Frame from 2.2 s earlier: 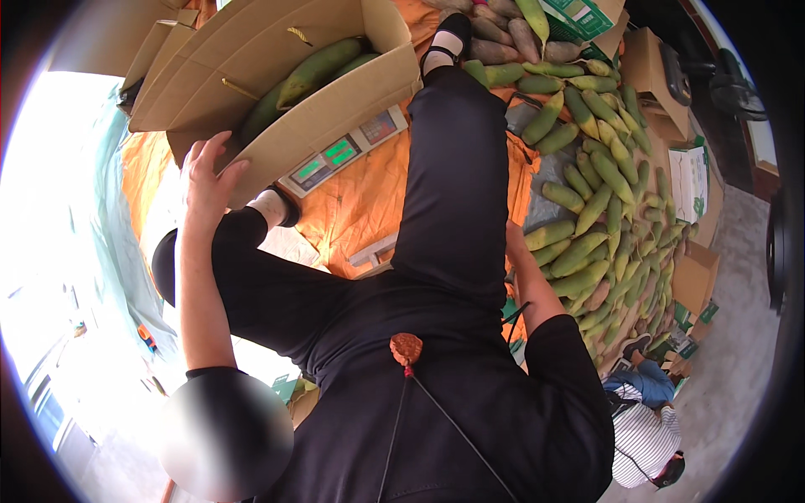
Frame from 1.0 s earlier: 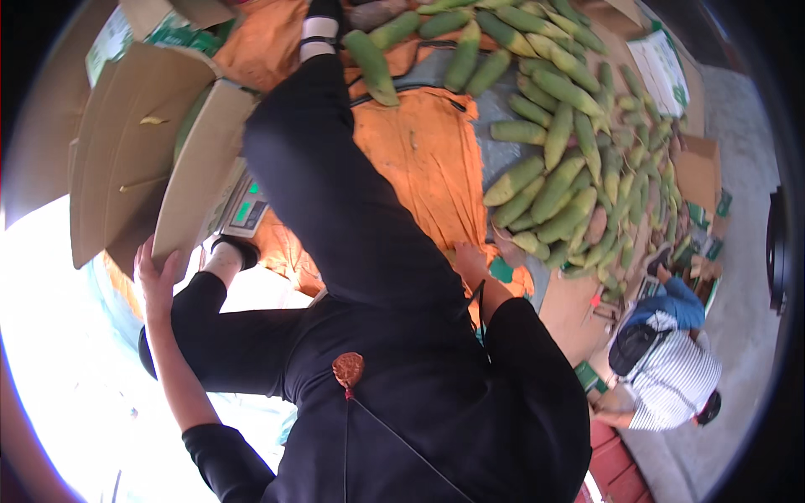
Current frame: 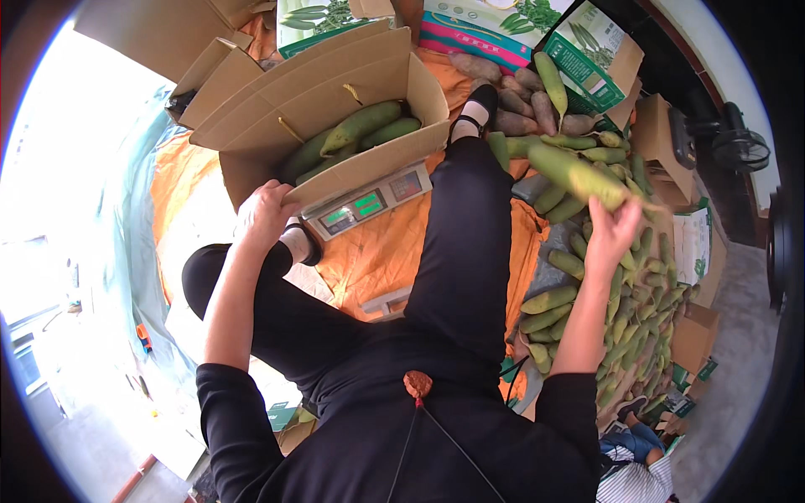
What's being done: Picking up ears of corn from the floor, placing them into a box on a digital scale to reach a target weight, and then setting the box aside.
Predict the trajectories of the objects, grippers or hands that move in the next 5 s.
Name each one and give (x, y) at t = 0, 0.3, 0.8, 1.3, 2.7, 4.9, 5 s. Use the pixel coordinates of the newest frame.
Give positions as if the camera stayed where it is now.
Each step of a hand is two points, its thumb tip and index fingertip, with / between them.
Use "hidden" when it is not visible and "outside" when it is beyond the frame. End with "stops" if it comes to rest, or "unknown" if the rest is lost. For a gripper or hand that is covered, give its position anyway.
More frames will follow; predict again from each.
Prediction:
open cardboard produce box: (321, 126) (321, 126) (321, 126) (321, 126) (321, 126) (257, 141) (208, 176)
long green radish: (576, 175) (431, 87) (322, 154) stops
left hand: (295, 207)/(292, 196) (296, 207)/(292, 194) (296, 209)/(293, 192) (282, 208)/(282, 182) (292, 198)/(290, 179) (175, 186)/(177, 192) (152, 230)/(155, 231)
right hand: (595, 197)/(616, 187) (467, 85)/(489, 67) (486, 103)/(484, 97) (497, 277)/(497, 278) (515, 235)/(512, 235) (356, 77)/(370, 75) (295, 103)/(318, 103)

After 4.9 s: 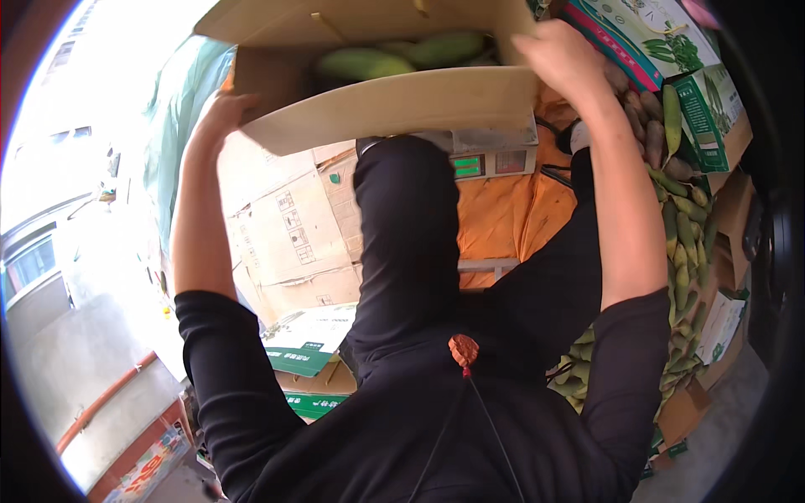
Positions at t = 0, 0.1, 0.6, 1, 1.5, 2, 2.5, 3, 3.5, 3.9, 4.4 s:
open cardboard produce box: (377, 69) (303, 95) (263, 285) (286, 308) (332, 350) stops
green and white printed cardboard box: (707, 116) (707, 116) (707, 116) (707, 116) (707, 116) (707, 116) (707, 116) (732, 116) (732, 124) (729, 175) (737, 210)
left hand: (248, 96)/(248, 103) (209, 142)/(212, 143) (199, 205)/(204, 197) (198, 192)/(200, 182) (189, 184)/(186, 173) (266, 126)/(266, 108) (416, 105)/(422, 88) (387, 98)/(394, 86) (382, 103)/(390, 91) (378, 103)/(388, 89) (364, 107)/(367, 96)
right hand: (518, 39)/(528, 41) (441, 40)/(464, 49) (306, 256)/(306, 244) (312, 274)/(317, 272) (410, 136)/(402, 133) (672, 141)/(662, 138) (688, 185)/(686, 184) (720, 156)/(722, 169) (727, 165)/(727, 164) (716, 215)/(709, 216) (737, 230)/(733, 219)

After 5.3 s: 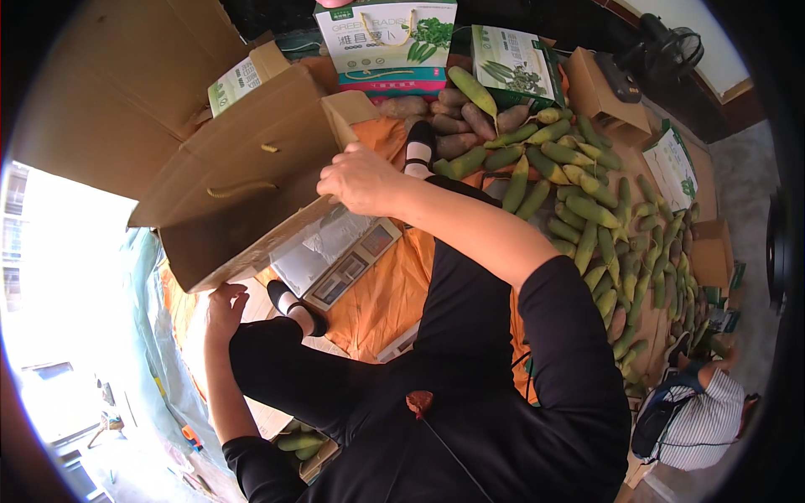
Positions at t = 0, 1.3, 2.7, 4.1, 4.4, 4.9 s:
green and white printed cardboard box: (249, 182) (266, 203) (287, 213) stops
long green radish: (444, 169) (444, 169) (445, 188) (283, 243) (300, 246) hidden
left hand: (243, 296)/(243, 290) (277, 275)/(271, 268) (284, 280)/(280, 276) (301, 280)/(297, 279) (299, 279)/(295, 276) (294, 277)/(289, 273)
right hand: (334, 199)/(334, 196) (341, 212)/(335, 201) (448, 208)/(463, 195) (289, 240)/(284, 234) (286, 253)/(284, 246) (246, 237)/(236, 222)

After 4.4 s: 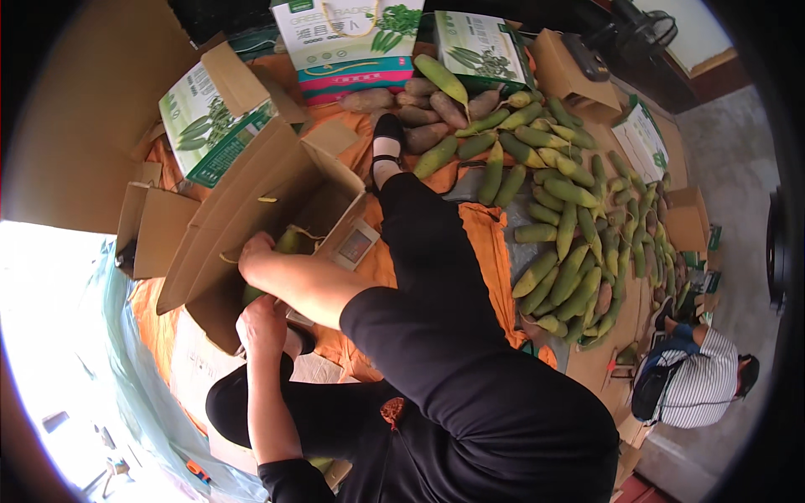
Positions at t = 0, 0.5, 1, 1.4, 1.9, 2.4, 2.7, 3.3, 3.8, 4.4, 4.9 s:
long green radish: (569, 274) (569, 274) (569, 274) (569, 274) (564, 268) (546, 268) (453, 247) (450, 233) (438, 211) (405, 150) (255, 265)
left hand: (282, 303)/(278, 300) (277, 301)/(270, 297) (269, 305)/(261, 302) (264, 304)/(259, 299) (257, 307)/(252, 302) (264, 305)/(258, 302) (265, 309)/(259, 307) (265, 313)/(262, 307) (278, 310)/(278, 304) (275, 307)/(271, 300) (275, 309)/(269, 302)
right hand: (262, 272)/(258, 265) (220, 274)/(206, 257) (490, 272)/(488, 270) (535, 304)/(543, 301) (543, 293)/(557, 297) (517, 266)/(517, 271) (442, 273)/(439, 276) (463, 235)/(458, 224) (464, 248)/(461, 229) (438, 180)/(439, 138) (257, 282)/(248, 268)

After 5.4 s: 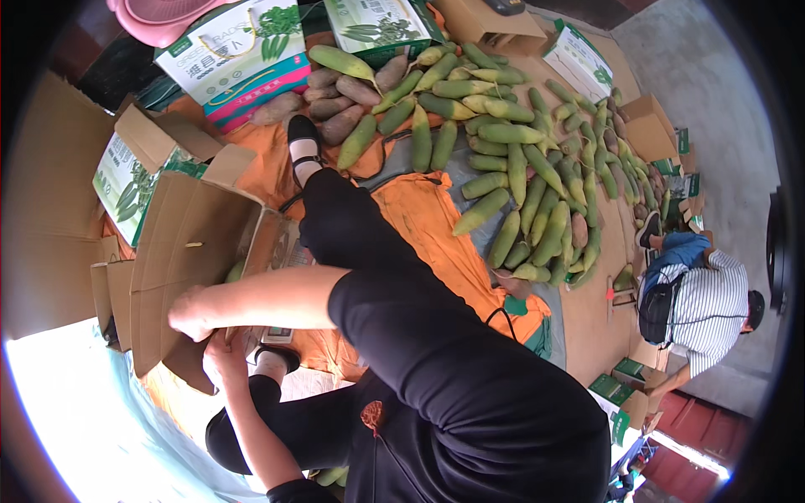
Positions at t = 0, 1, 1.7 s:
left hand: (240, 331)/(232, 327) (230, 341)/(224, 346) (237, 338)/(234, 337)
right hand: (200, 338)/(195, 331) (467, 223)/(474, 227) (464, 223)/(466, 224)

